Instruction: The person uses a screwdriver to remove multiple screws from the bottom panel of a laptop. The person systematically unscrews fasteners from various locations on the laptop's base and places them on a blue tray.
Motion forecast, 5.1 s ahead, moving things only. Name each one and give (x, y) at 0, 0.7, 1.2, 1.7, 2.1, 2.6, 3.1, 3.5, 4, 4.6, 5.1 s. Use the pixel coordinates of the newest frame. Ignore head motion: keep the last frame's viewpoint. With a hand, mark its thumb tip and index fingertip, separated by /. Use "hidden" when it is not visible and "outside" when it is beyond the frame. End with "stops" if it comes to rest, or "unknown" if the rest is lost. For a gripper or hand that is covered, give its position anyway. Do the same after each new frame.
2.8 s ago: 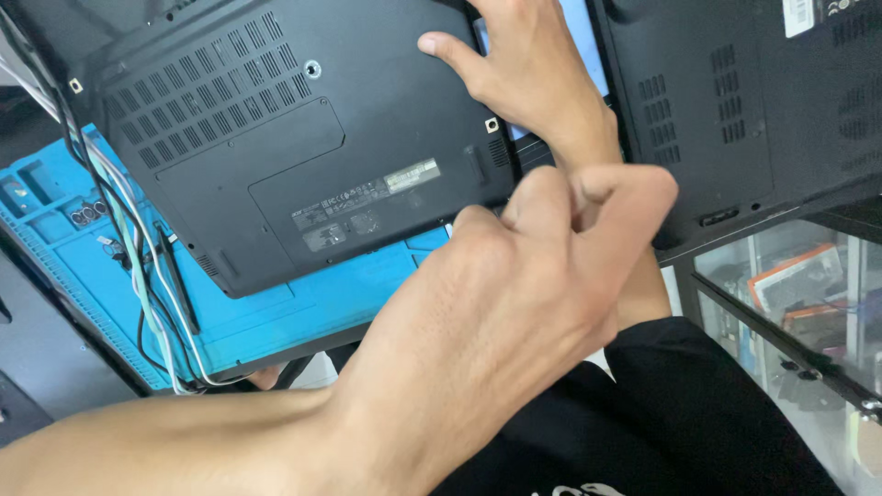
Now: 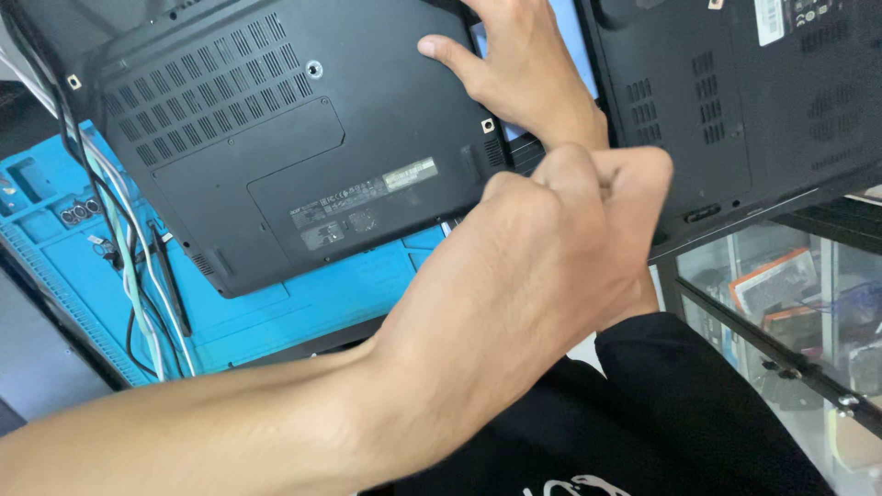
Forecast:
black-handled screwdriver: hidden hidden (218, 236) (237, 240) (260, 237) (269, 251) (273, 250) (275, 248) (273, 247) (275, 249) (283, 250)
bunch of small screws: hidden hidden (293, 215) (323, 205) (339, 204) (342, 217) (342, 218) (347, 219) (345, 219) (347, 217) (355, 215)
left hand: (511, 220)/(511, 234) (517, 197)/(484, 212) (194, 242)/(156, 255) (206, 254)/(187, 255) (231, 250)/(216, 250) (230, 256)/(228, 261) (244, 258)/(231, 258) (252, 259)/(229, 255) (251, 259)/(224, 255) (253, 264)/(223, 262) (262, 270)/(233, 260)

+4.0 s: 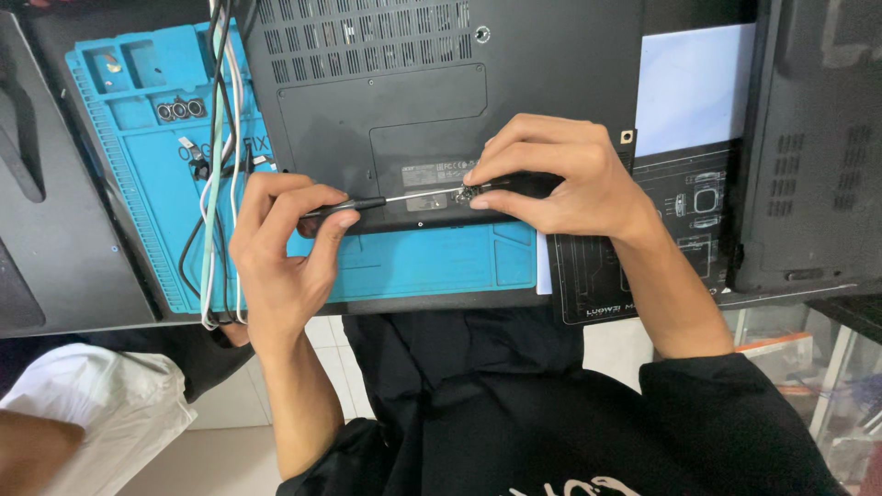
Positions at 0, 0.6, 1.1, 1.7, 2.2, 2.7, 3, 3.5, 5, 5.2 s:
left hand: (356, 207)/(335, 195) (358, 212)/(337, 202) (362, 221)/(345, 204) (356, 216)/(341, 204) (351, 214)/(340, 217) (345, 212)/(337, 221) (345, 213)/(339, 224) (351, 220)/(339, 212) stops

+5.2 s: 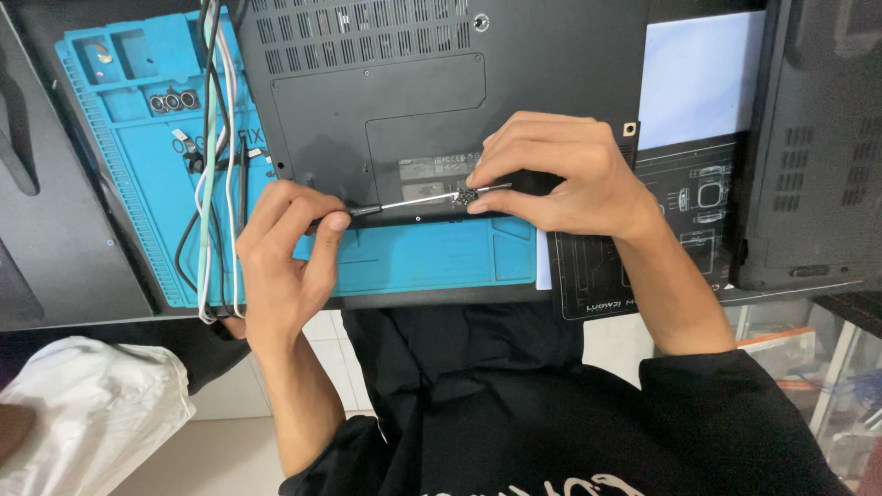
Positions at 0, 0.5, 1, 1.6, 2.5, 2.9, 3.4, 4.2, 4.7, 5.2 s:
left hand: (345, 209)/(337, 209) (345, 208)/(340, 220) (342, 208)/(340, 237) (346, 214)/(339, 223) (352, 212)/(332, 209) (349, 212)/(331, 207) (348, 213)/(330, 205) (343, 211)/(328, 207) (332, 206)/(325, 218) (330, 208)/(330, 227)
right hand: (474, 204)/(479, 180) (472, 201)/(475, 180) (474, 199)/(474, 181) (474, 195)/(482, 178) (472, 197)/(478, 176) (472, 197)/(478, 176) (477, 193)/(475, 178) (484, 181)/(479, 176) (491, 174)/(486, 167) (475, 194)/(470, 171)

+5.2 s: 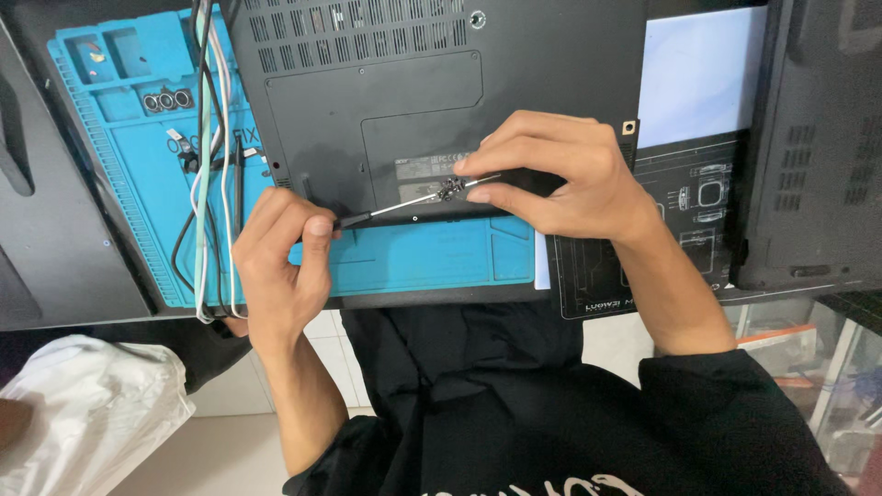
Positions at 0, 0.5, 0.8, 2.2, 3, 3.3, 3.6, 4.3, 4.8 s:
black-handled screwdriver: (368, 216) (376, 215) (376, 215) (374, 214) (376, 214) (379, 214) (383, 212) (354, 202) (356, 202)
bunch of small screws: (449, 187) (460, 191) (461, 191) (460, 187) (460, 187) (457, 185) (464, 186) (441, 164) (443, 164)
left hand: (327, 208)/(327, 227) (340, 212)/(332, 222) (346, 216)/(332, 222) (352, 224)/(323, 216) (355, 227)/(322, 215) (356, 228)/(324, 215) (359, 227)/(328, 214) (327, 215)/(305, 212) (331, 213)/(307, 212)

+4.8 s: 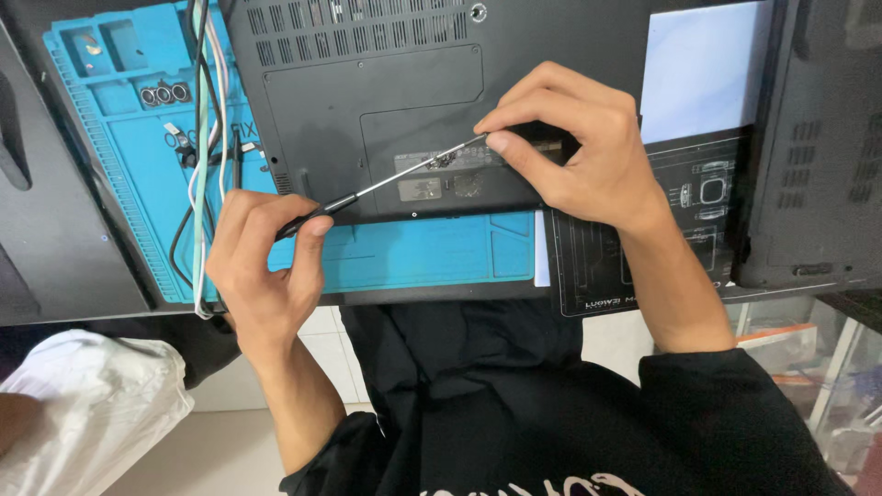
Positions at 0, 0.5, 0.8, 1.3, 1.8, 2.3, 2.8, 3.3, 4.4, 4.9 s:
black-handled screwdriver: (354, 198) (382, 193) (473, 234) (517, 224) (556, 223) (564, 224) (569, 220) (575, 216) hidden hidden
bunch of small screws: (442, 160) (466, 175) (526, 215) (558, 204) (569, 199) (575, 206) (567, 199) (577, 200) hidden hidden
left hand: (329, 210)/(305, 208) (355, 216)/(323, 201) (440, 259)/(424, 253) (469, 269)/(481, 247) (542, 293)/(524, 280) (547, 272)/(535, 255) (526, 261)/(508, 258) (563, 275)/(552, 254) (540, 263)/(525, 263) (537, 270)/(517, 268)
right hand: (491, 133)/(487, 126) (506, 154)/(492, 138) (526, 110)/(515, 94) (516, 109)/(517, 91) (518, 108)/(518, 90) (519, 107)/(520, 91) (519, 107)/(520, 91) stops

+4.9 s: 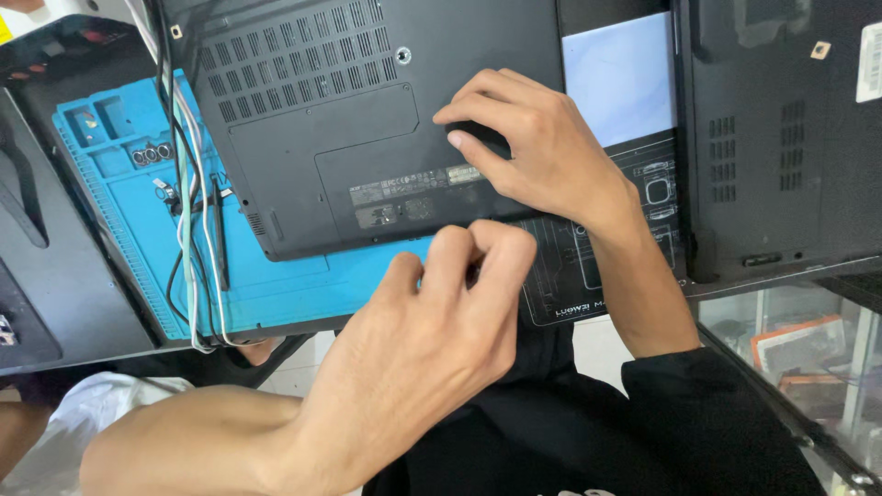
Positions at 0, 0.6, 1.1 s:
left hand: (462, 284)/(442, 284) (384, 281)/(373, 284) (269, 314)/(239, 307)

